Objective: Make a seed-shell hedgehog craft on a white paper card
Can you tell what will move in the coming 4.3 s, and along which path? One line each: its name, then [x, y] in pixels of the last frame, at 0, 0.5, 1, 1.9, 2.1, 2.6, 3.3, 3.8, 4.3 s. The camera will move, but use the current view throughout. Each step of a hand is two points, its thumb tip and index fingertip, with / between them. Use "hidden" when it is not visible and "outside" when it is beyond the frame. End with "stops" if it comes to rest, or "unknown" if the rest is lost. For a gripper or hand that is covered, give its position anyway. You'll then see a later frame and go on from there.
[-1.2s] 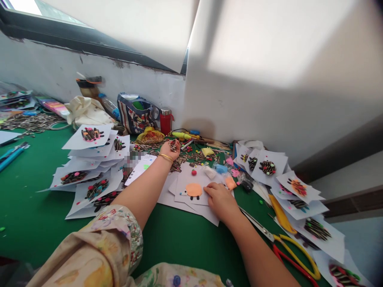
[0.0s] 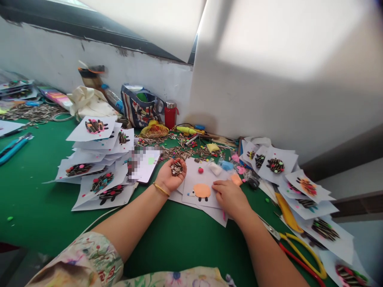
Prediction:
handful of striped seed shells: [177, 167] [180, 174] [186, 180] [188, 181] [187, 180] [187, 183] [182, 175] stops
single striped seed shell: hidden hidden hidden hidden hidden hidden [207, 175] [197, 186] [196, 189]
left hand: [175, 159]/[177, 159] [179, 164]/[183, 160] [185, 169]/[192, 166] [189, 171]/[198, 169] [189, 170]/[198, 168] [189, 171]/[198, 168] [181, 164]/[188, 162] [180, 165]/[184, 162] [179, 165]/[184, 162]
right hand: [219, 191]/[211, 188] [217, 188]/[210, 184] [198, 189]/[193, 187] [190, 186]/[187, 186] [189, 186]/[186, 187] [191, 184]/[187, 183] [209, 176]/[206, 174] [202, 186]/[198, 186] [200, 188]/[198, 190]

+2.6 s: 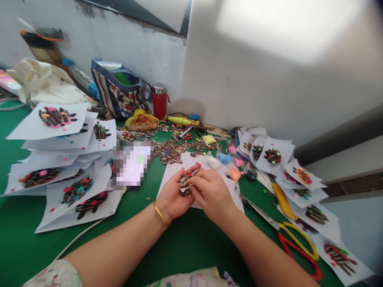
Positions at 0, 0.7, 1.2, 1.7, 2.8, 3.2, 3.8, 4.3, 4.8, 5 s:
handful of striped seed shells: [185, 183] [179, 175] [177, 173] [176, 173] [180, 175] [179, 181] [181, 175] [177, 173] stops
single striped seed shell: hidden [208, 173] [196, 184] [195, 188] hidden hidden [195, 190] stops
single striped seed shell: hidden hidden hidden hidden hidden hidden [197, 170] [196, 184] stops
left hand: [187, 169]/[198, 166] [177, 162]/[185, 159] [175, 162]/[180, 159] [174, 162]/[180, 159] [177, 162]/[187, 159] [179, 164]/[188, 165] [176, 161]/[185, 159] [172, 162]/[180, 158] stops
right hand: [191, 185]/[186, 185] [211, 175]/[207, 172] [201, 184]/[197, 185] [200, 187]/[197, 189] [190, 180]/[188, 181] [180, 173]/[181, 176] [198, 171]/[196, 171] [200, 182]/[197, 185] [200, 186]/[194, 186] [199, 187]/[194, 188]

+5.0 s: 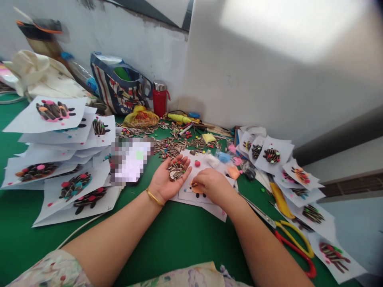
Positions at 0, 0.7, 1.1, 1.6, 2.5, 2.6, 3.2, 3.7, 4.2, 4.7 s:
single striped seed shell: hidden hidden hidden [199, 165] [194, 178] [194, 179] [194, 180] [194, 181] hidden hidden
left hand: [172, 159]/[180, 156] [172, 159]/[180, 157] [177, 159]/[188, 159] [175, 158]/[184, 157] [173, 158]/[182, 157] [173, 158]/[182, 157] [173, 159]/[182, 156] [174, 159]/[182, 157] [176, 159]/[187, 157] [179, 160]/[192, 159]
right hand: [198, 184]/[192, 185] [197, 185]/[193, 187] [183, 178]/[182, 179] [202, 168]/[196, 164] [199, 177]/[193, 180] [199, 178]/[193, 181] [200, 180]/[193, 183] [199, 181]/[193, 184] [190, 178]/[187, 179] [187, 178]/[184, 179]

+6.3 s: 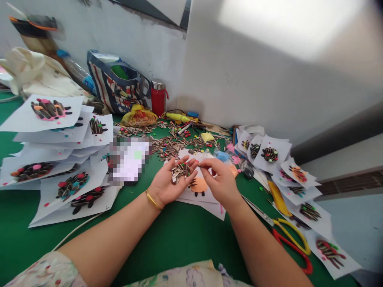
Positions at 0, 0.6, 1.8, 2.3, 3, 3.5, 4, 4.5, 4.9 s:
single striped seed shell: [199, 166] [195, 186] [193, 186] hidden hidden hidden [194, 187] stops
single striped seed shell: hidden hidden hidden hidden [191, 168] [201, 166] [198, 188] stops
left hand: [176, 158]/[187, 156] [174, 157]/[183, 155] [174, 158]/[184, 156] [180, 160]/[195, 159] [181, 160]/[195, 159] [181, 160]/[195, 159] [177, 158]/[188, 156] stops
right hand: [203, 169]/[198, 167] [199, 188]/[196, 189] [198, 186]/[196, 187] [193, 174]/[186, 170] [197, 173]/[192, 170] [204, 170]/[197, 165] [203, 189]/[199, 189] [203, 190]/[199, 191] [201, 190]/[196, 191]

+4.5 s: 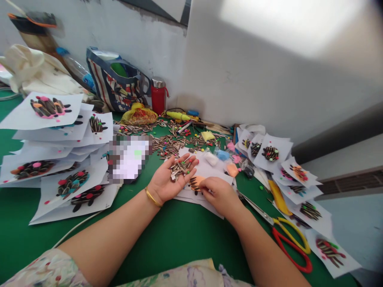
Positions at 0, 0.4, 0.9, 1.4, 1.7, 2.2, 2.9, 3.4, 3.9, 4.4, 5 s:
single striped seed shell: hidden hidden hidden hidden hidden hidden [200, 166] [204, 166] [199, 176] [196, 178] [196, 179]
left hand: [176, 156]/[187, 153] [176, 156]/[188, 154] [177, 157]/[188, 154] [177, 157]/[188, 155] [177, 157]/[189, 155] [182, 160]/[190, 163] [181, 159]/[194, 158] [177, 157]/[189, 154] stops
right hand: [203, 189]/[199, 190] [200, 188]/[195, 189] [200, 189]/[197, 192] [200, 189]/[197, 191] [202, 184]/[198, 184] [187, 168]/[184, 169] [202, 167]/[200, 168] [205, 170]/[204, 169] [201, 175]/[197, 177] [201, 177]/[195, 178] [199, 176]/[194, 178]

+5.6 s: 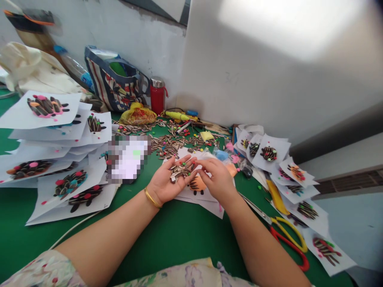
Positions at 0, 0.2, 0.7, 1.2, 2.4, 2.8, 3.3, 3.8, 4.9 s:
handful of striped seed shells: [182, 170] [183, 171] [178, 178] [180, 176] [179, 167] [178, 168] [179, 167] [180, 167] [186, 175]
single striped seed shell: hidden hidden hidden [183, 167] [200, 178] [198, 180] [197, 181] [196, 181] hidden
left hand: [176, 157]/[188, 155] [178, 158]/[192, 157] [180, 160]/[185, 163] [182, 160]/[188, 163] [173, 156]/[184, 153] [173, 157]/[184, 153] [173, 157]/[184, 154] [174, 157]/[185, 154] [182, 160]/[197, 160]
right hand: [200, 169]/[194, 162] [198, 169]/[191, 164] [180, 170]/[178, 171] [185, 167]/[183, 168] [204, 178]/[200, 179] [202, 180]/[199, 181] [200, 180]/[197, 182] [198, 179]/[195, 180] [198, 174]/[192, 172]

